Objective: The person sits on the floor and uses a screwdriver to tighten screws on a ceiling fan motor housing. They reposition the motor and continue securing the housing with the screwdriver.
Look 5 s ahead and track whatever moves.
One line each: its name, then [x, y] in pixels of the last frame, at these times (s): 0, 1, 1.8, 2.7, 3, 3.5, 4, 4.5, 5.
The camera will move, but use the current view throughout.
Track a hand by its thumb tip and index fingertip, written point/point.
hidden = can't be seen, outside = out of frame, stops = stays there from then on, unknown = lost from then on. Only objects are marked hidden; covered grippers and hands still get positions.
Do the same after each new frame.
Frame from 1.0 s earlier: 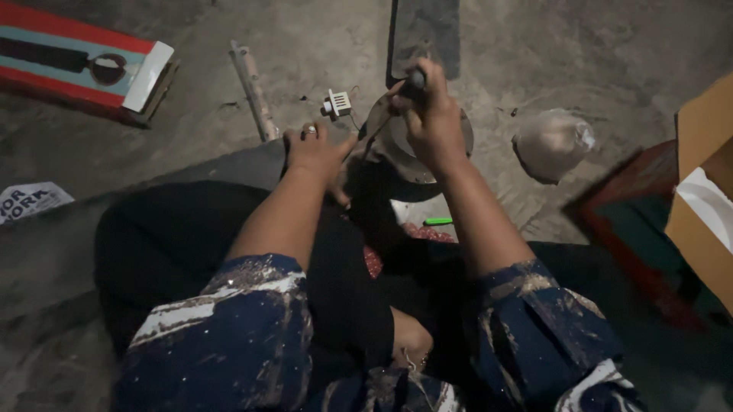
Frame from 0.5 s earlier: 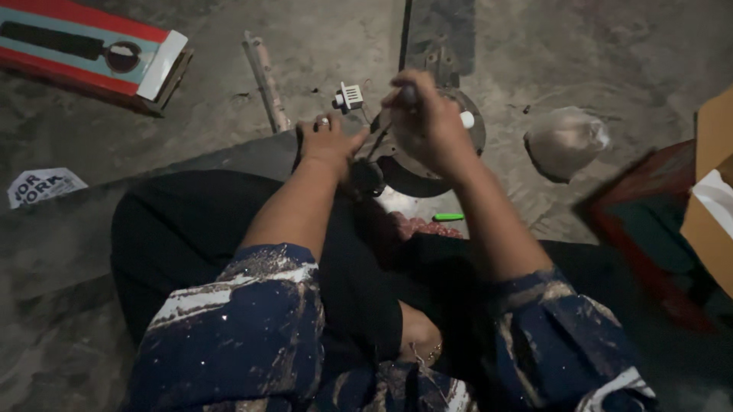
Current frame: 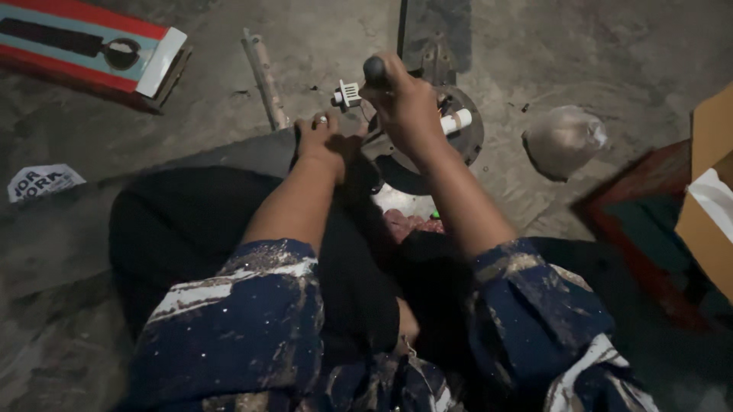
black-handled screwdriver: [373, 97] [522, 132] [504, 161] [432, 169] [426, 158] [420, 157] [417, 166] [416, 167] [437, 172]
left hand: [344, 182]/[362, 128] [355, 197]/[365, 123] [376, 186]/[376, 114] [378, 184]/[371, 111] [378, 186]/[370, 114] [378, 185]/[370, 112] [372, 180]/[370, 115] [369, 179]/[369, 114] [377, 182]/[368, 114]
right hand: [366, 89]/[377, 62] [546, 100]/[553, 96] [482, 165]/[499, 162] [425, 164]/[422, 159] [413, 144]/[408, 137] [406, 149]/[400, 142] [401, 153]/[396, 141] [400, 155]/[396, 138] [425, 160]/[419, 148]

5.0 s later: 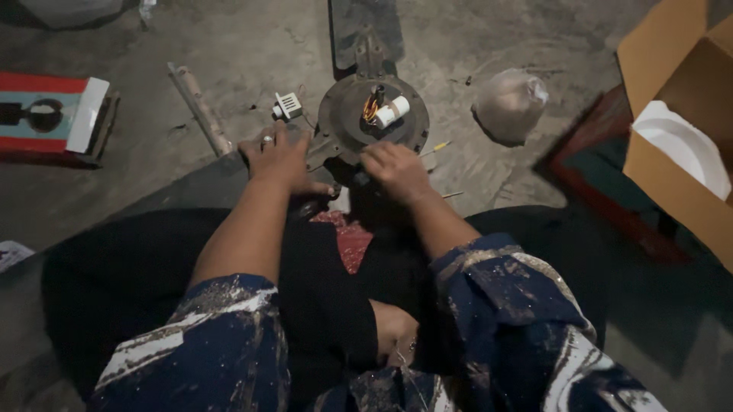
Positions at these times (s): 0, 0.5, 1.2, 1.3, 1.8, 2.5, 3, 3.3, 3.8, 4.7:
black-handled screwdriver: [389, 175] [461, 151] [473, 136] [471, 130] [476, 106] [450, 82] [371, 165] [374, 162] [396, 146] [384, 144]
left hand: [331, 198]/[308, 131] [332, 155]/[329, 145] [329, 153]/[336, 141] [330, 152]/[336, 140] [332, 152]/[335, 145] [339, 155]/[331, 134] [344, 182]/[325, 129] [345, 180]/[324, 134] [348, 167]/[344, 129] [353, 159]/[349, 144]
right hand: [375, 166]/[365, 155] [450, 137]/[452, 125] [454, 131]/[461, 119] [459, 123]/[461, 110] [458, 104]/[463, 92] [438, 77]/[438, 63] [369, 158]/[358, 144] [366, 152]/[368, 140] [381, 137]/[392, 127] [369, 139]/[380, 131]

